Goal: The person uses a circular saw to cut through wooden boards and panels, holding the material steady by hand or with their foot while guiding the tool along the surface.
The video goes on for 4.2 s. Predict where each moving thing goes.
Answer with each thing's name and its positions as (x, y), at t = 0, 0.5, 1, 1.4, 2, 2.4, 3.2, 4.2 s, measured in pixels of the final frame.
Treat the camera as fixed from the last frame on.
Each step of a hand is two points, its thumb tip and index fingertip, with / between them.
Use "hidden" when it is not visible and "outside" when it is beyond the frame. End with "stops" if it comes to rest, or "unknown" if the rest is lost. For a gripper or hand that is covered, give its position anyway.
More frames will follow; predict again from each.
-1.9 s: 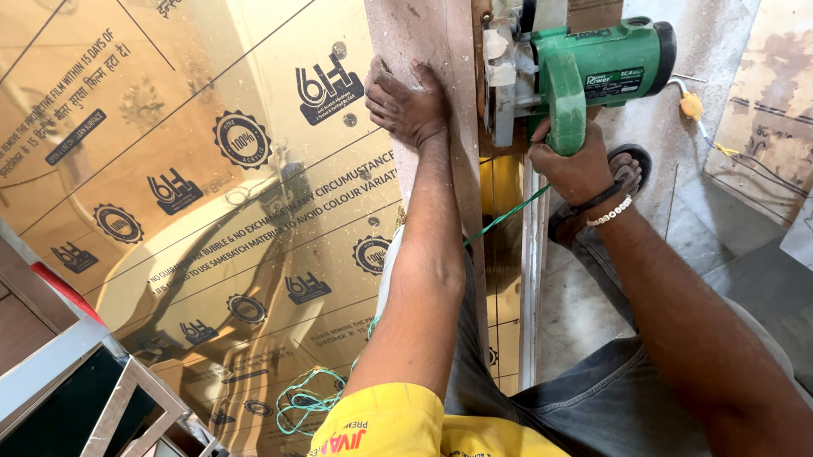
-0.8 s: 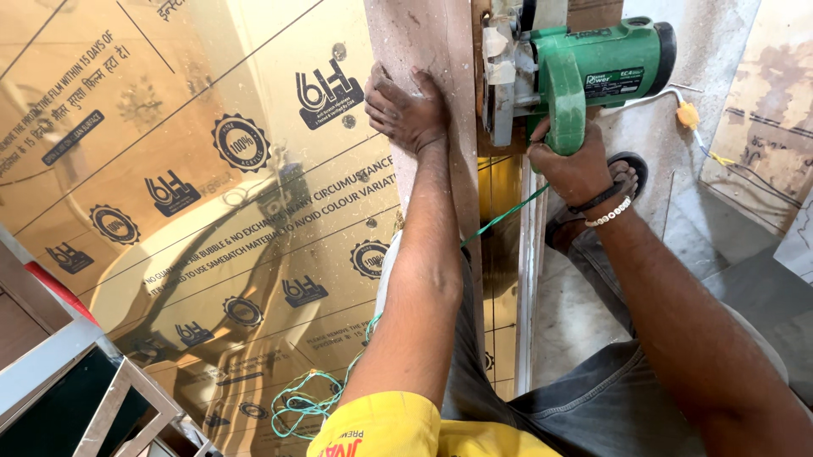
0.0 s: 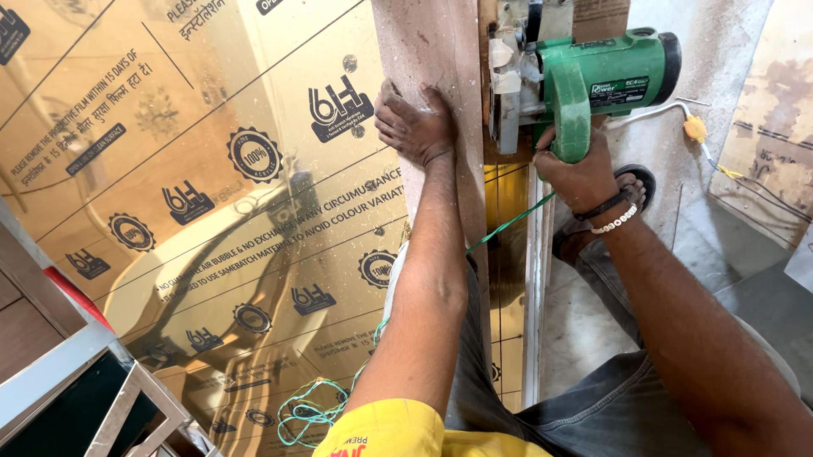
green circular saw: (579, 79) (580, 74) (581, 67) (582, 63) (585, 59) (584, 51) (583, 55) (504, 82)
left hand: (424, 85)/(384, 86) (425, 86)/(384, 87) (424, 85)/(383, 89) (425, 84)/(384, 86) (429, 86)/(389, 85) (433, 85)/(395, 85) (434, 96)/(396, 94) (405, 114)/(369, 115)
right hand: (539, 155)/(542, 146) (540, 152)/(542, 144) (540, 146)/(543, 137) (542, 141)/(543, 133) (546, 138)/(548, 128) (547, 130)/(549, 122) (548, 130)/(550, 122) (539, 128)/(541, 131)

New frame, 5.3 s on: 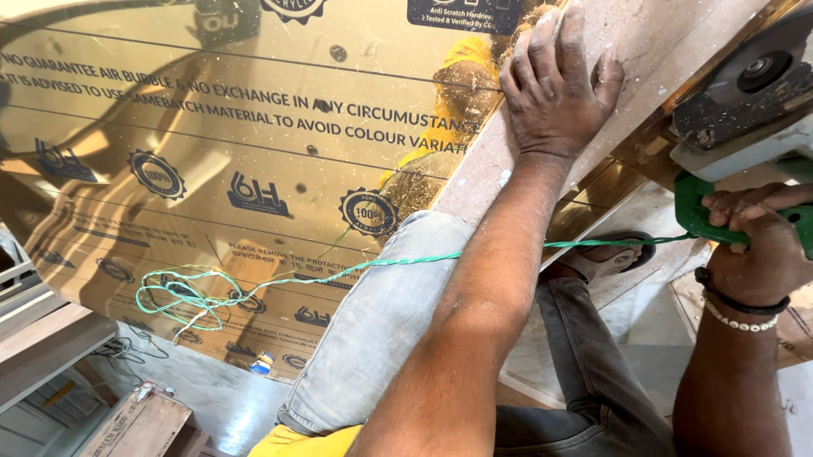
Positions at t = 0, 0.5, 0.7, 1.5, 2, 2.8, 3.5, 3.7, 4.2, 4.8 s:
green circular saw: (756, 121) (762, 114) (764, 110) (769, 104) (770, 98) (776, 94) (775, 91) (776, 91) (782, 89) (785, 87)
right hand: (748, 208)/(748, 222) (762, 210)/(760, 220) (767, 210)/(765, 218) (775, 199)/(780, 217) (783, 192)/(788, 212) (809, 189)/(797, 212) (805, 190)/(796, 209) outside/(798, 210) outside/(808, 204) outside

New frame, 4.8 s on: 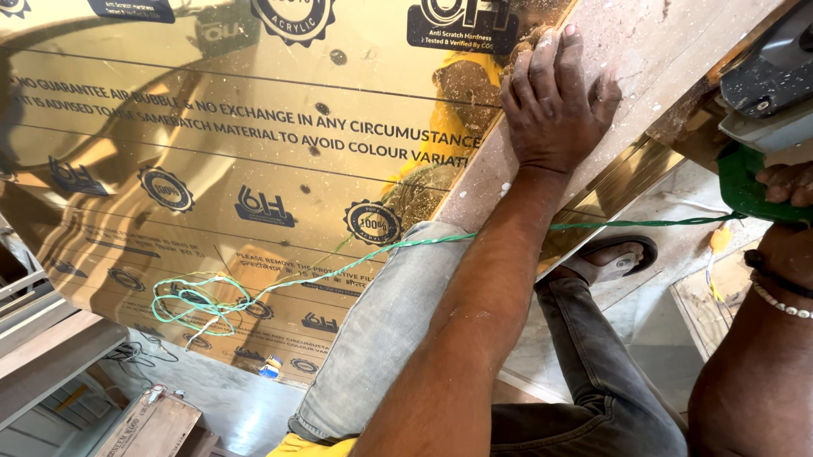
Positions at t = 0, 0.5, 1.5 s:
right hand: outside/(798, 215) outside/(797, 211) (808, 164)/(783, 188)

